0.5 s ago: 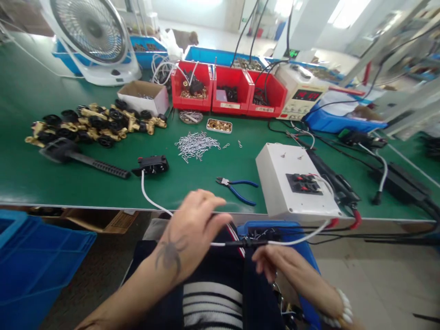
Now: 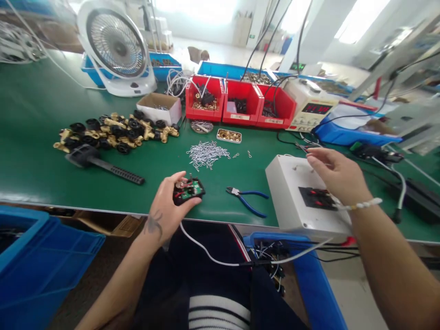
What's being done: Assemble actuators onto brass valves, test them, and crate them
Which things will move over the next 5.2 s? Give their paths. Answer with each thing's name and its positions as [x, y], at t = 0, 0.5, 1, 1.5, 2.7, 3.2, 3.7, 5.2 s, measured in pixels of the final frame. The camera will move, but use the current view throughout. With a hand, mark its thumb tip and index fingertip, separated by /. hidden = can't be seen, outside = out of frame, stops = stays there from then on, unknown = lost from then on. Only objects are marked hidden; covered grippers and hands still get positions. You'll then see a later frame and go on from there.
black actuator with circuit board and white cable: [188, 191] [211, 219] [220, 230] [223, 235] [205, 192] [205, 192] [209, 191] [218, 214]
brass valve with black collar: hidden hidden hidden hidden [148, 157] [235, 220] [252, 230] [240, 237]
left hand: [197, 195]/[184, 172] [229, 246]/[206, 187] [239, 253]/[224, 194] [239, 252]/[229, 195] [156, 160]/[151, 153] [224, 212]/[223, 203] [215, 194]/[210, 179] [232, 247]/[208, 198]
right hand: [310, 159]/[305, 157] [303, 159]/[294, 167] [252, 211]/[226, 192] [236, 213]/[224, 208] [226, 203]/[221, 194] [241, 237]/[228, 216] [248, 248]/[251, 214] [237, 253]/[224, 225]

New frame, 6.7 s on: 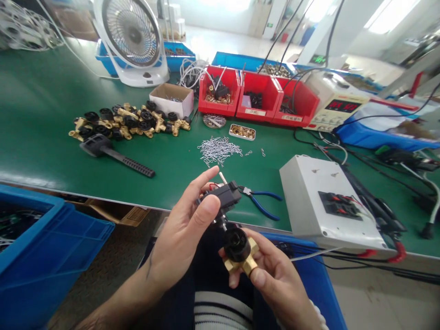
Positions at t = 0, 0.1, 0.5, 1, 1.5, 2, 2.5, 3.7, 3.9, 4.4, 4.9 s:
black actuator with circuit board and white cable: [221, 198] [221, 199] [230, 206] [237, 195] [245, 211] [209, 190] [212, 191] [219, 200] [217, 202] [212, 190] [214, 191]
brass valve with black collar: [239, 252] [238, 249] [238, 246] [243, 228] [260, 254] [219, 210] [220, 212] [229, 231] [225, 231] [220, 209] [221, 209]
blue-handled pliers: [257, 197] [257, 197] [257, 197] [257, 197] [257, 197] [257, 197] [257, 197] hidden hidden [255, 197] [363, 140]
small silver retaining pin: hidden hidden hidden hidden hidden hidden hidden [218, 212] [214, 213] [217, 193] [219, 193]
left hand: [208, 194]/[212, 170] [213, 197]/[216, 171] [227, 214]/[226, 173] [242, 233]/[223, 182] [257, 261]/[237, 200] [220, 214]/[207, 184] [220, 218]/[208, 185] [229, 234]/[216, 188] [226, 235]/[214, 190] [221, 213]/[213, 180] [221, 215]/[214, 181]
right hand: [251, 271]/[234, 232] [248, 265]/[232, 228] [245, 250]/[231, 220] [253, 223]/[239, 206] [293, 192]/[256, 188] [232, 157]/[234, 156] [226, 172]/[222, 168] [232, 200]/[223, 212] [223, 203]/[219, 212] [251, 206]/[252, 192] [298, 168]/[289, 154]

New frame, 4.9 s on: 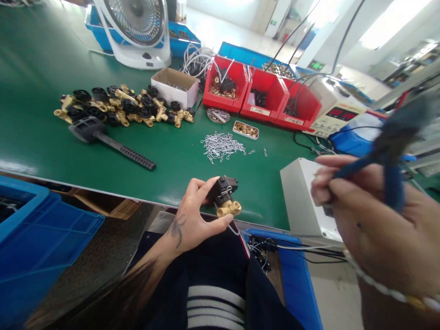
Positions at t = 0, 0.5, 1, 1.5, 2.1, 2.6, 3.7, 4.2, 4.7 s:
blue-handled pliers: [388, 151] [362, 175] [264, 198] [264, 198] [264, 198] [374, 183] [253, 204] [248, 213] [292, 195]
small silver retaining pin: [227, 192] [226, 193] [226, 195] [228, 197] [227, 198] [229, 199] hidden hidden [232, 200]
left hand: [229, 214]/[222, 178] [230, 217]/[222, 179] [229, 219]/[222, 181] [229, 219]/[224, 181] [230, 221]/[226, 182] [231, 221]/[227, 182] [233, 220]/[228, 182] [236, 218]/[224, 198] [233, 219]/[224, 203]
right hand: [322, 173]/[313, 158] [300, 184]/[300, 168] [272, 197]/[265, 187] unknown

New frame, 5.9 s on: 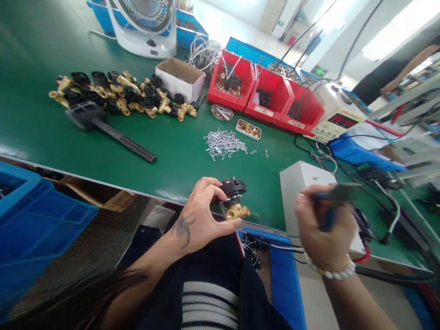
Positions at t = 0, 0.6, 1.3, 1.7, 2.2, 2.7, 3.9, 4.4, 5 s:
blue-handled pliers: [332, 202] [326, 200] [328, 200] [330, 201] [257, 207] [330, 197] [255, 210] [294, 201] [255, 208]
right hand: [294, 196]/[291, 192] [291, 197]/[287, 190] [290, 196]/[285, 190] [287, 197]/[282, 192] [278, 205]/[267, 202] [290, 195]/[286, 189] [276, 206]/[267, 202] [284, 201]/[276, 195] [275, 204]/[263, 200]

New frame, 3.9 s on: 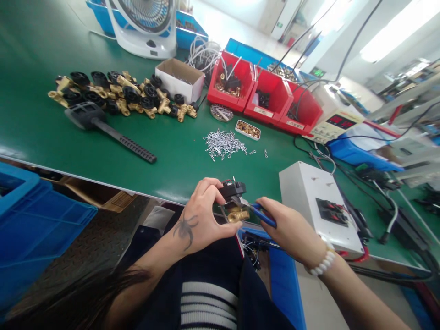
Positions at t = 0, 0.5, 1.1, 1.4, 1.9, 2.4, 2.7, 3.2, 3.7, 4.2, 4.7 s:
black actuator with circuit board and white cable: [232, 190] [233, 190] [233, 191] [232, 190] [232, 188] [264, 204] [272, 208] [275, 207] [271, 218] [274, 225] [275, 240]
brass valve with black collar: [237, 214] [237, 214] [238, 216] [237, 214] [238, 212] [269, 242] [279, 248] [287, 249] [280, 261] [283, 274] hidden
blue-handled pliers: [255, 210] [294, 201] [255, 208] [258, 206] [265, 190] hidden hidden hidden [282, 205] stops
small silver retaining pin: hidden [234, 202] [234, 201] [233, 201] [233, 200] [262, 224] [273, 228] [274, 226] [271, 239] [280, 261] hidden
left hand: [236, 220]/[224, 207] [236, 220]/[223, 206] [235, 219]/[224, 205] [235, 219]/[224, 204] [235, 218]/[225, 199] [268, 242]/[260, 223] [263, 224]/[266, 228] [260, 215]/[259, 191] [271, 207]/[271, 209] [286, 239]/[272, 214] [296, 283]/[273, 219]
right hand: [276, 206]/[266, 203] [283, 201]/[275, 195] [275, 204]/[263, 200] [279, 205]/[266, 201] [255, 198]/[262, 190] [273, 220]/[264, 185] [280, 225]/[283, 197] [287, 223]/[282, 196] [314, 176]/[312, 171] [311, 171]/[310, 173] [315, 164]/[314, 176]

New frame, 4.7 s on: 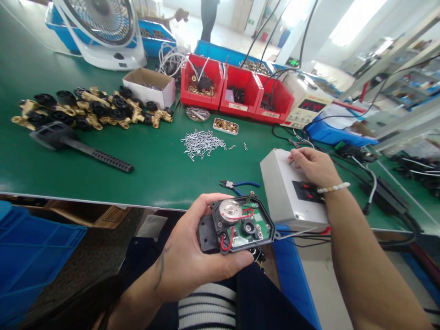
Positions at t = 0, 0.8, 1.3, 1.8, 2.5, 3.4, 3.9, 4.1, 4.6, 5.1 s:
black actuator with circuit board and white cable: [238, 224] [239, 229] [239, 230] [226, 200] [224, 199] [221, 196] [223, 199] [223, 198] [209, 205] [209, 199]
brass valve with black collar: hidden hidden hidden [239, 239] [237, 237] [215, 235] [217, 238] [217, 237] [207, 240] [208, 233]
left hand: [256, 259]/[237, 205] [253, 264]/[239, 205] [257, 255]/[235, 203] [216, 193]/[232, 197] [210, 194]/[224, 188] [199, 191]/[227, 196] [209, 195]/[226, 199] [206, 194]/[226, 199] [189, 187]/[224, 208] [187, 188]/[220, 195]
right hand: [286, 149]/[289, 160] [289, 149]/[290, 161] [288, 147]/[290, 162] [289, 148]/[290, 161] [291, 150]/[290, 161] [292, 142]/[288, 159] [292, 148]/[288, 158] [291, 147]/[288, 158] [291, 151]/[288, 160] [288, 154]/[289, 159]

